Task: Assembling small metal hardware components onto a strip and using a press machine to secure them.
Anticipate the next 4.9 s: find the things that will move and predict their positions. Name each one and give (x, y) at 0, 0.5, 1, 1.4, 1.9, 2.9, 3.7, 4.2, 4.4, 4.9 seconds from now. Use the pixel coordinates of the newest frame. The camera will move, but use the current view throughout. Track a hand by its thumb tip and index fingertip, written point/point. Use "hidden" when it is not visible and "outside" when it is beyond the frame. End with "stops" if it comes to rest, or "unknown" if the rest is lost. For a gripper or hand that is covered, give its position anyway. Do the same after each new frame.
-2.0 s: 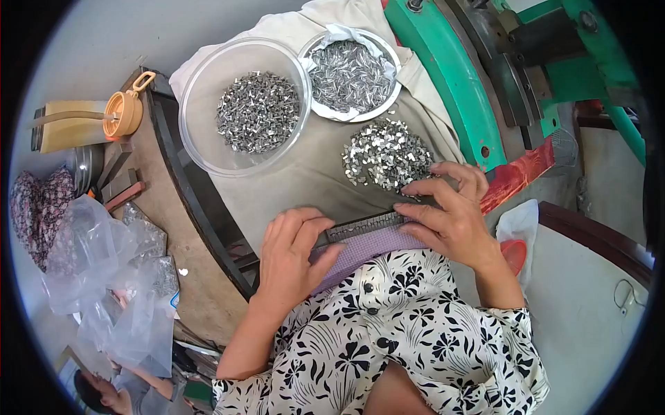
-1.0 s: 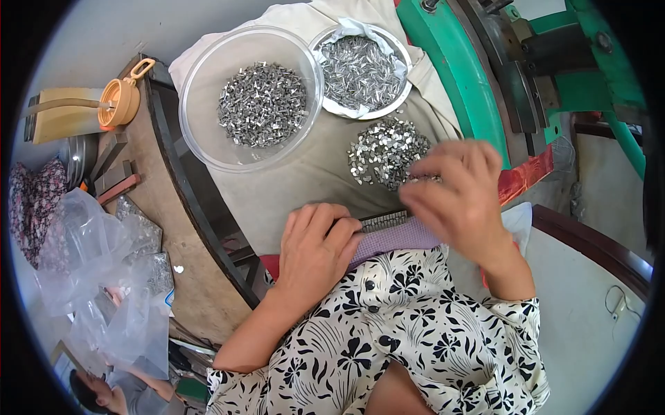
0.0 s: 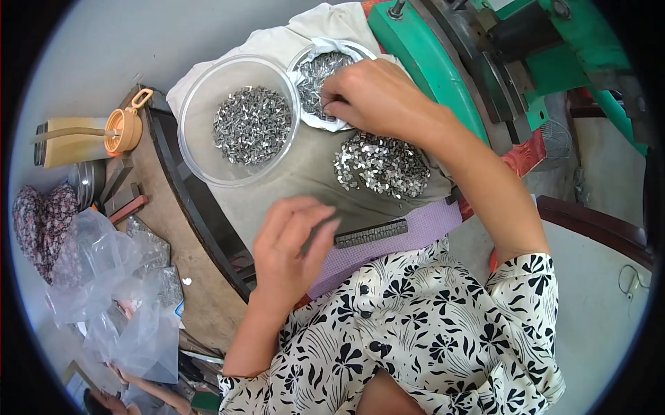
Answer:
slotted dark metal jig strip: (370, 232) (370, 232) (370, 232) (370, 232) (370, 232) (370, 232) (354, 234) (340, 240) stops
pinch of small metal pins: (325, 107) (358, 79) (365, 72) (356, 76) (358, 76) (359, 214) (356, 219) (332, 234) stops
left hand: (329, 223)/(324, 211) (356, 93)/(347, 69) (356, 82)/(353, 85) (353, 91)/(346, 92) (347, 84)/(347, 81) (336, 252)/(332, 233) (329, 255)/(326, 234) (327, 255)/(325, 236) stops
right hand: (338, 105)/(339, 99) (354, 77)/(351, 82) (359, 66)/(349, 80) (360, 76)/(344, 76) (358, 73)/(352, 82) (366, 217)/(368, 210) (363, 221)/(363, 213) (340, 237)/(341, 227) (341, 239)/(341, 227) (343, 238)/(346, 226)

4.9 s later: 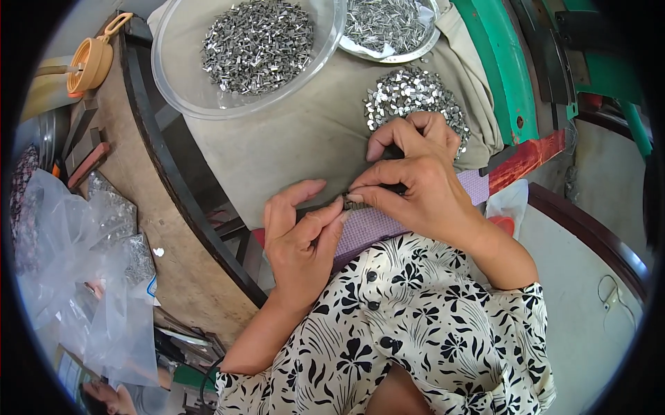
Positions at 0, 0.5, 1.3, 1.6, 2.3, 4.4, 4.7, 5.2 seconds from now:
slotted dark metal jig strip: (356, 203) (360, 201) (368, 199) (378, 196) (382, 195) (390, 194) stops
pinch of small metal pins: (347, 196) (357, 195) (374, 192) (391, 188) (401, 185) hidden hidden hidden
right hand: (359, 201)/(364, 187) (369, 198)/(375, 186) (382, 198)/(388, 183) (399, 193)/(407, 180) (411, 191)/(411, 180) (433, 181)/(438, 173) (436, 163)/(438, 159) (412, 166)/(417, 158)

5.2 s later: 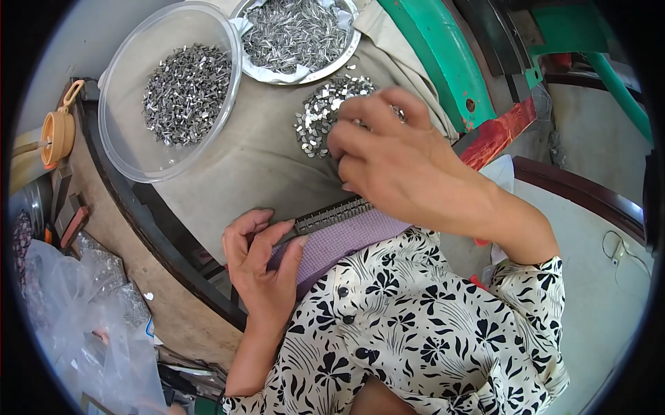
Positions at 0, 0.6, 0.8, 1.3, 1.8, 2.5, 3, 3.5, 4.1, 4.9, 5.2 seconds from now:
slotted dark metal jig strip: (337, 212) (338, 211) (337, 212) (338, 210) (337, 211) (343, 212) (338, 215) (337, 215) (323, 220) stops
left hand: (297, 242)/(285, 225) (300, 241)/(288, 224) (299, 242)/(287, 224) (302, 241)/(287, 223) (302, 241)/(288, 223) (306, 245)/(292, 227) (300, 248)/(288, 231) (300, 246)/(286, 228) (283, 254)/(270, 237) (280, 252)/(269, 238) (286, 251)/(274, 235)
right hand: (363, 176)/(365, 167) (382, 192)/(384, 186) (379, 196)/(380, 189) (393, 207)/(395, 202) (379, 200)/(379, 188) (375, 178)/(369, 169) (370, 171)/(360, 166) (380, 197)/(381, 190) (376, 193)/(373, 183) (372, 200)/(370, 193) (374, 199)/(372, 194)

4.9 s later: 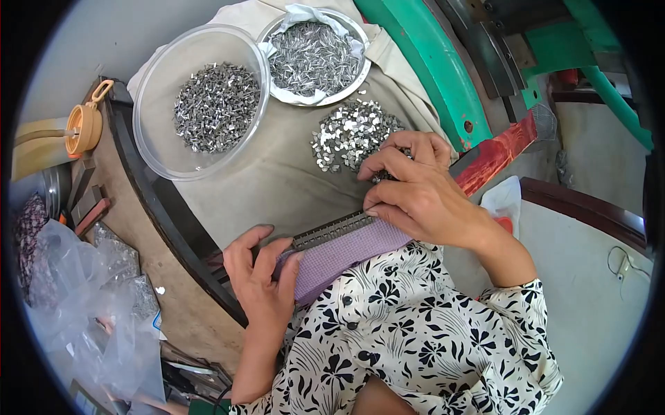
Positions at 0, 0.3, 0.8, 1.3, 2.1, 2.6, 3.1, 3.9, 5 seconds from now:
slotted dark metal jig strip: (332, 229) (333, 228) (355, 221) (355, 221) (353, 220) (352, 219) (345, 229) (355, 232) (523, 129)
flat steel cover bar: (464, 161) (464, 161) (464, 164) (458, 168) (465, 182) (422, 197) (346, 224) (355, 228) (527, 128)
left hand: (290, 259)/(281, 244) (296, 257)/(286, 241) (314, 248)/(308, 236) unknown
right hand: (377, 213)/(376, 207) (379, 212)/(378, 207) (453, 188)/(460, 177) (460, 174)/(468, 152) (467, 195)/(473, 177) (433, 208)/(440, 185) (378, 227)/(373, 210) (391, 228)/(392, 206) (521, 155)/(533, 148)

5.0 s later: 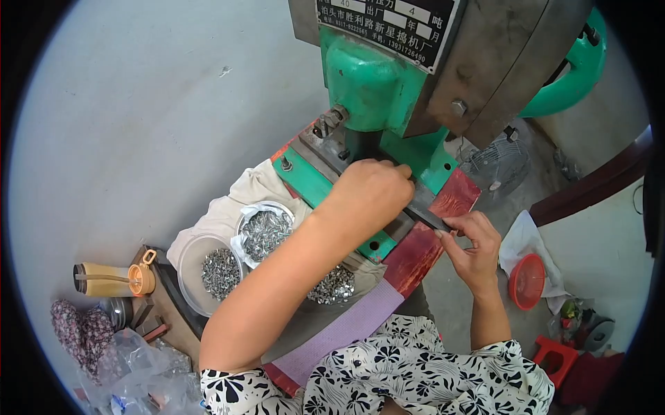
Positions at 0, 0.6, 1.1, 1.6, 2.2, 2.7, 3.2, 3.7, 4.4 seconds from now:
slotted dark metal jig strip: (424, 217) (389, 194) (375, 196) (374, 190) (375, 192) (391, 175) hidden hidden hidden
flat steel cover bar: (426, 215) (392, 190) (379, 191) (378, 186) (380, 188) (396, 172) hidden hidden hidden
green press handwheel: (577, 78) (577, 78) hidden hidden hidden (571, 80) (556, 35) (544, 30) (537, 19)
left hand: (390, 201)/(391, 196) (380, 229)/(393, 196) (403, 227)/(340, 166) (403, 213)/(335, 160) (404, 220)/(335, 164) (441, 225)/(434, 215) unknown
right hand: (439, 234)/(446, 223) (398, 171)/(391, 160) (512, 144)/(518, 127) (572, 86)/(562, 82) (598, 111)/(565, 81) (580, 116)/(537, 81) (562, 108)/(539, 71) (556, 93)/(535, 76) (546, 94)/(530, 79)

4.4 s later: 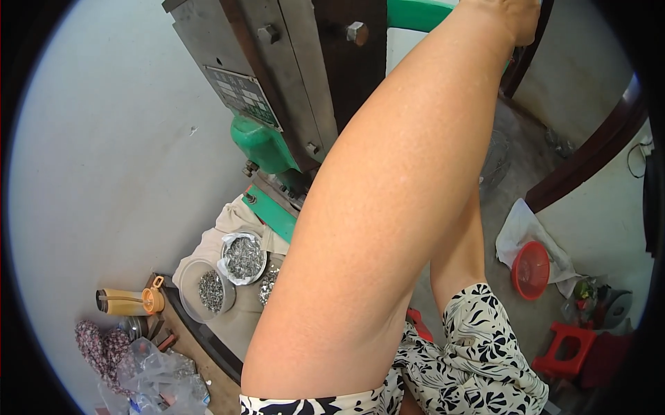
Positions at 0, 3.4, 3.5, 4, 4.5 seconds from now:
slotted dark metal jig strip: hidden (316, 200) (317, 198) (322, 214) (319, 212)
flat steel cover bar: hidden (316, 196) (317, 194) (323, 210) (321, 207)
green press handwheel: (421, 15) hidden (519, 45) (494, 67) (491, 50)
left hand: (524, 8)/(510, 2) (323, 207)/(284, 180) (324, 206)/(285, 179) (332, 226)/(293, 196) (330, 225)/(289, 195)
right hand: (485, 83)/(462, 73) (539, 17)/(530, 13) (525, 51)/(522, 35) (518, 21)/(511, 26) (511, 55)/(504, 47)

